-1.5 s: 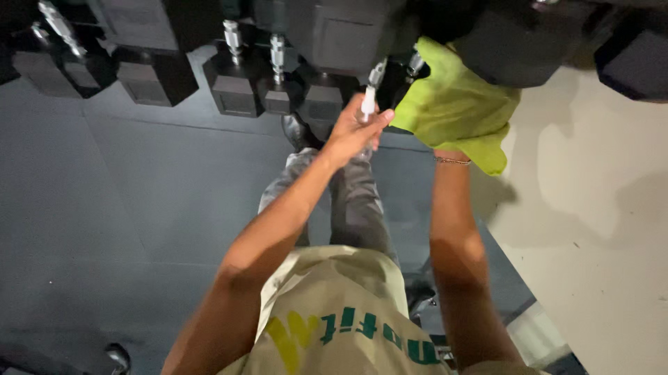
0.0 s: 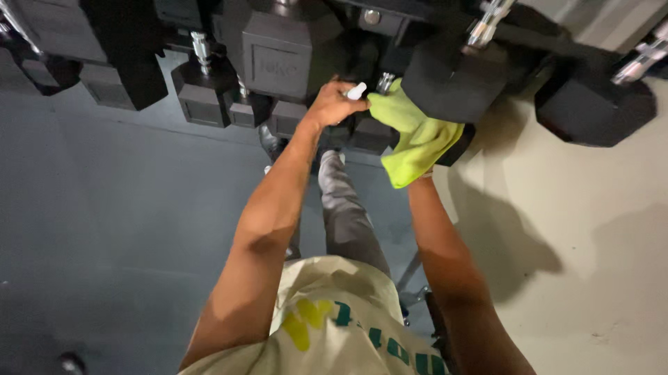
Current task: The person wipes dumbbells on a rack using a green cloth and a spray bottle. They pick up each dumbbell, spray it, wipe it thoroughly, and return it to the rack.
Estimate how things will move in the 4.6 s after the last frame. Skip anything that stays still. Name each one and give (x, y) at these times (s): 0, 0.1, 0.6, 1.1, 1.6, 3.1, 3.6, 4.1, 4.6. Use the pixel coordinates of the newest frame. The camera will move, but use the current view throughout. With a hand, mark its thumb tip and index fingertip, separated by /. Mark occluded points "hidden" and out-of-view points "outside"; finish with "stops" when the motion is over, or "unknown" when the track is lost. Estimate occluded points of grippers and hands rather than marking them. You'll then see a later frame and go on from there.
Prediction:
green cloth: (417, 135) (418, 135) (275, 281) outside outside hidden outside outside (66, 277)
small clear spray bottle: (354, 94) (354, 100) (265, 170) (97, 301) outside outside stops
black hex dumbbell: (340, 102) (339, 107) (264, 237) (97, 302) outside outside outside (52, 12) (96, 112)
left hand: (367, 106)/(361, 97) (363, 115)/(357, 105) (294, 272)/(304, 243) (111, 330)/(98, 293) outside outside outside outside (197, 143)/(204, 86)
right hand: (395, 133)/(409, 120) (395, 137)/(411, 121) (290, 293)/(252, 259) outside outside unknown

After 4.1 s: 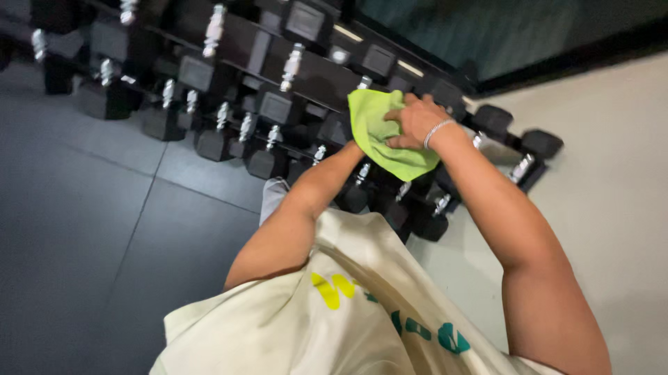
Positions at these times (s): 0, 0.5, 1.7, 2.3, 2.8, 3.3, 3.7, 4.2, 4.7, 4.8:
green cloth: (386, 133) (405, 182) (198, 143) (271, 134) (334, 98) (185, 50) (130, 30) (117, 4) (165, 55) (166, 20)
black hex dumbbell: (376, 133) (373, 159) (175, 117) (233, 136) (249, 78) (175, 13) outside (182, 21) (241, 92) (236, 90)
left hand: (408, 137)/(411, 112) (396, 172)/(400, 158) (218, 136)/(212, 115) (272, 151)/(262, 133) (268, 87)/(266, 74) outside/(177, 22) outside outside (254, 59)/(278, 63) (249, 73)/(273, 61)
right hand: (390, 149)/(383, 119) (413, 174)/(408, 165) (165, 155)/(178, 108) (261, 132)/(259, 113) (315, 121)/(325, 83) (190, 85)/(199, 12) (144, 75)/outside (144, 53)/outside (177, 90)/(169, 7) (168, 107)/(151, 28)

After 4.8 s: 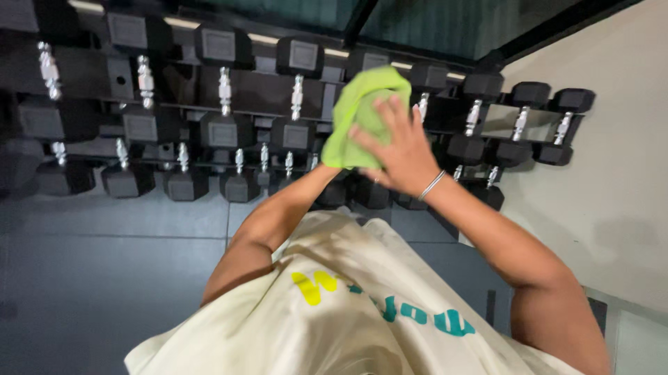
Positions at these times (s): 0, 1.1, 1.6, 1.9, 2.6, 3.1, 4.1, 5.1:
green cloth: (363, 112) (360, 120) (367, 97) (399, 102) (463, 119) (385, 93) (341, 106) (432, 179)
black hex dumbbell: (353, 141) (342, 140) (351, 133) (381, 140) (465, 111) (386, 91) (339, 101) (335, 96)
left hand: (365, 125)/(376, 108) (355, 119)/(362, 99) (366, 132)/(373, 114) (384, 159)/(388, 144) (392, 119)/(434, 120) (355, 146)/(376, 145) (319, 152)/(326, 164) (430, 177)/(425, 174)
right hand: (366, 174)/(359, 122) (373, 144)/(386, 83) (350, 130)/(389, 78) (379, 132)/(390, 101) (425, 119)/(429, 109) (367, 100)/(368, 90) (325, 103)/(328, 102) (455, 181)/(432, 171)

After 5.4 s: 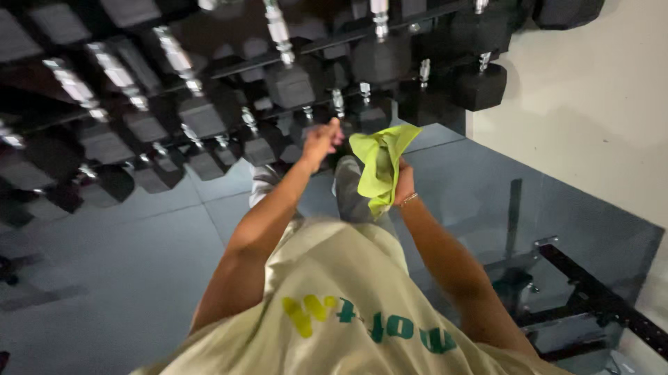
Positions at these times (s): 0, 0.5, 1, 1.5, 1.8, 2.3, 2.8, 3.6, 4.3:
green cloth: (381, 161) (394, 129) (352, 101) (292, 85) (290, 69) (273, 89) stops
small clear spray bottle: outside outside outside outside outside outside (214, 2) (157, 176) outside
black hex dumbbell: (338, 103) (336, 111) (281, 155) (180, 101) (182, 107) (154, 96) (156, 99) (175, 75) (182, 77)
left hand: (336, 121)/(340, 134) (349, 103)/(344, 114) (292, 153)/(286, 135) (202, 86)/(182, 79) (201, 88)/(163, 87) (179, 85)/(161, 79) (182, 90)/(156, 84) (196, 82)/(189, 71) (209, 89)/(196, 70)
right hand: (395, 153)/(378, 143) (419, 145)/(414, 144) (383, 105)/(364, 104) (319, 84)/(308, 74) (309, 73)/(307, 60) (331, 49)/(346, 50) (222, 16)/outside (102, 113)/(157, 166) outside

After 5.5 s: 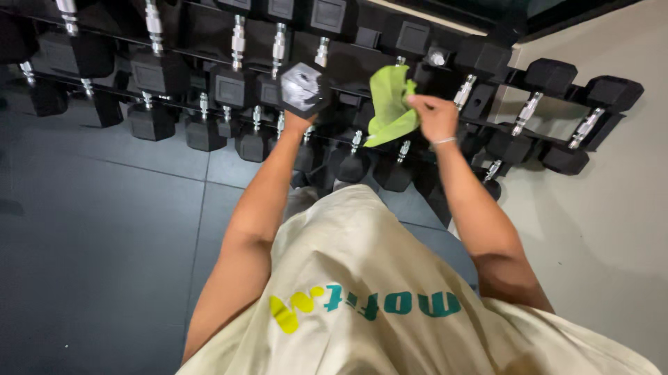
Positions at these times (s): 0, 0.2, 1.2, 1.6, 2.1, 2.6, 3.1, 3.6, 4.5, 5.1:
green cloth: (391, 104) (404, 94) (286, 100) (261, 99) (290, 96) (311, 82) (291, 94) (310, 82) (294, 58) (273, 83)
black hex dumbbell: (303, 96) (312, 94) (315, 97) (308, 90) (314, 88) (313, 87) (312, 88) (314, 85) (319, 84) (311, 74)
left hand: (320, 97)/(318, 85) (334, 98)/(330, 84) (338, 96)/(328, 61) (339, 84)/(329, 47) (310, 57)/(317, 39) (334, 80)/(324, 51) (312, 72)/(318, 56) (334, 83)/(325, 62) (330, 83)/(315, 63) (337, 77)/(321, 56)
right hand: (413, 98)/(416, 96) (447, 67)/(445, 68) (298, 61)/(286, 49) (259, 78)/(261, 43) (226, 43)/(240, 27) (309, 119)/(283, 104) (273, 82)/(285, 86) (297, 113)/(315, 61) (308, 97)/(305, 76) (300, 102)/(275, 78)

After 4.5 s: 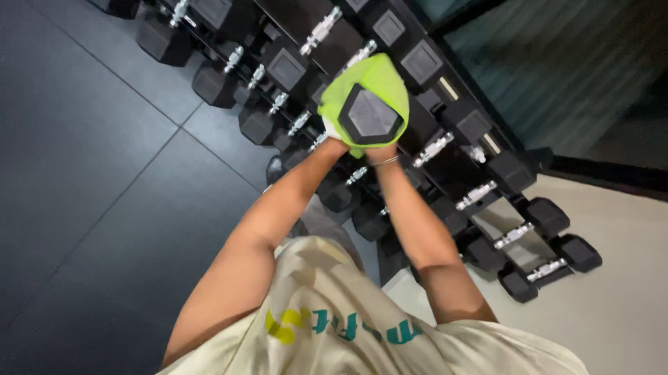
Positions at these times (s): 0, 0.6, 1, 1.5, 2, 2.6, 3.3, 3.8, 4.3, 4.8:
green cloth: (365, 83) (354, 102) (387, 112) (394, 102) (372, 133) (475, 149) (382, 131) (358, 130) (358, 129) (398, 126)
black hex dumbbell: (367, 117) (368, 104) (380, 111) (375, 110) (368, 119) (396, 60) (385, 155) (370, 134) (370, 126) (378, 130)
left hand: (378, 122)/(375, 97) (390, 122)/(387, 95) (397, 119)/(395, 95) (386, 122)/(382, 98) (382, 127)/(380, 113) (426, 40)/(414, 59) (407, 137)/(430, 144) (367, 132)/(373, 111) (388, 129)/(392, 106) (392, 131)/(405, 116)
right hand: (355, 124)/(364, 105) (366, 135)/(358, 99) (370, 105)/(388, 93) (376, 131)/(393, 99) (356, 126)/(377, 106) (417, 170)/(460, 111) (376, 155)/(398, 124) (358, 142)/(376, 104) (367, 114)/(374, 113) (352, 142)/(418, 130)

